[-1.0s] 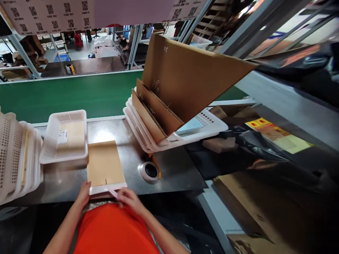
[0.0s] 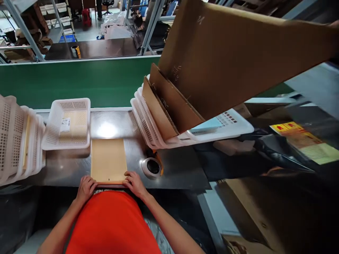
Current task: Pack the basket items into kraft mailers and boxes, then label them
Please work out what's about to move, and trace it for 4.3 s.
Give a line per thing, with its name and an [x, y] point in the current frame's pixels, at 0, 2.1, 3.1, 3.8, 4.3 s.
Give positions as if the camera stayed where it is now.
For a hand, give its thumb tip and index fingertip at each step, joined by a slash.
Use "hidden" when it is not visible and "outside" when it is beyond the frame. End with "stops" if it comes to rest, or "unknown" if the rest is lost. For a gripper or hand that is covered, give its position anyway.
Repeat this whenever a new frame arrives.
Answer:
white shipping label: [65, 125] [108, 169] [111, 185] [109, 195] [109, 166]
left hand: [96, 183]/[96, 184] [108, 160]/[109, 160] [114, 174]/[113, 176] unknown
right hand: [124, 181]/[126, 183] [112, 157]/[108, 156] [113, 176]/[111, 176] [122, 195]/[121, 197] [112, 157]/[114, 157]

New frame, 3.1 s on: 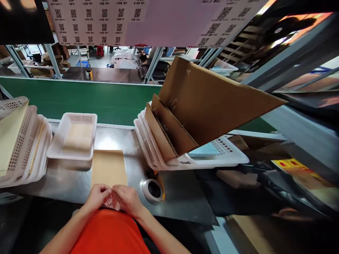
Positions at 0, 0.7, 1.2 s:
white shipping label: [111, 200] [108, 210] [108, 182]
right hand: [113, 191]/[111, 191] [121, 212]/[120, 215] [113, 173]/[114, 173]

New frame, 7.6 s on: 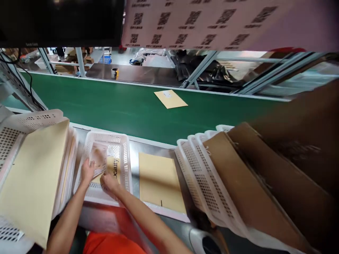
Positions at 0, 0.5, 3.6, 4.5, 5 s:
small printed kraft pouch: [110, 170] [110, 170] [106, 163] [153, 191] [152, 192]
bunch of white product packets: [99, 159] [121, 197] [158, 207] [174, 246] [168, 242]
left hand: [93, 161]/[94, 160] [121, 203]/[113, 188] [103, 158]/[102, 158] [149, 211]/[146, 210] [150, 213]/[146, 211]
right hand: [100, 180]/[102, 179] [148, 205]/[146, 203] [159, 217]/[167, 205] outside/[183, 243] outside/[176, 237]

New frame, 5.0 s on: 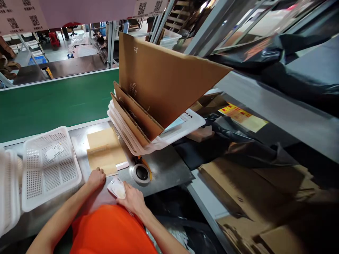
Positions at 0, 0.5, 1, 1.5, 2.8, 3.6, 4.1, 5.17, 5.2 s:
small printed kraft pouch: [102, 162] [102, 160] [101, 161] [101, 160] [102, 160] [105, 161] [108, 163] [100, 171] [100, 171]
bunch of white product packets: [117, 188] [117, 188] [118, 190] [118, 190] [116, 194] [109, 190] [115, 188] [113, 189] [113, 190]
left hand: [105, 177]/[104, 178] [104, 178]/[105, 178] [104, 176]/[104, 179] [105, 176]/[105, 176] [107, 173]/[108, 173] [97, 168]/[98, 168] [103, 179]/[107, 179] [106, 188]/[110, 183] [107, 189]/[110, 184]
right hand: [119, 199]/[123, 181] [120, 200]/[122, 181] [121, 202]/[123, 181] [121, 203]/[123, 181] [121, 204]/[118, 184] [115, 202]/[110, 183] [119, 195]/[115, 182] [115, 197]/[114, 185] [114, 197]/[114, 184]

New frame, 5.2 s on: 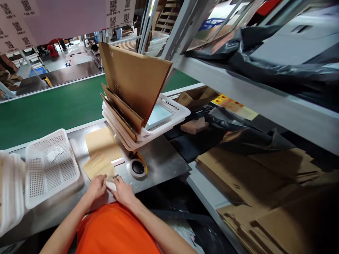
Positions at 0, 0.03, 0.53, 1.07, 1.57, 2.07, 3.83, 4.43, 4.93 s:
kraft bubble mailer: [103, 147] [103, 147] [103, 147] [103, 147] [103, 147] [103, 147] [104, 148] [105, 159] [108, 173]
small printed kraft pouch: [99, 168] [98, 168] [102, 170] [99, 185] [105, 188] [103, 177] [123, 184] [106, 180] hidden
bunch of white product packets: [111, 185] [111, 185] [109, 195] [106, 207] [107, 209] hidden hidden hidden hidden
white adhesive release strip: [117, 162] [117, 162] [117, 162] [117, 162] [117, 162] [117, 162] [117, 162] [120, 171] [115, 196]
left hand: [104, 184]/[108, 179] [105, 184]/[108, 180] [110, 193]/[113, 192] [101, 195]/[103, 193] [105, 205]/[107, 197] [96, 193]/[96, 189] [109, 162]/[109, 164] [110, 171]/[111, 172] [100, 186]/[101, 188]

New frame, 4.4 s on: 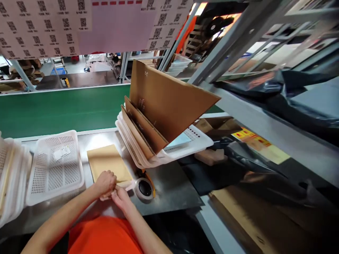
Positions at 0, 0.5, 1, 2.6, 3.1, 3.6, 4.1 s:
kraft bubble mailer: [109, 169] [108, 186] [105, 184] [111, 190] [101, 195] [101, 191] [101, 188]
white adhesive release strip: [126, 187] [116, 212] [111, 208] hidden hidden hidden hidden
left hand: [115, 183]/[116, 185] [101, 197]/[102, 199] [92, 202]/[91, 204] [103, 224]/[110, 212] [81, 232]/[91, 221] [84, 220]/[85, 223] [88, 211]/[86, 213]

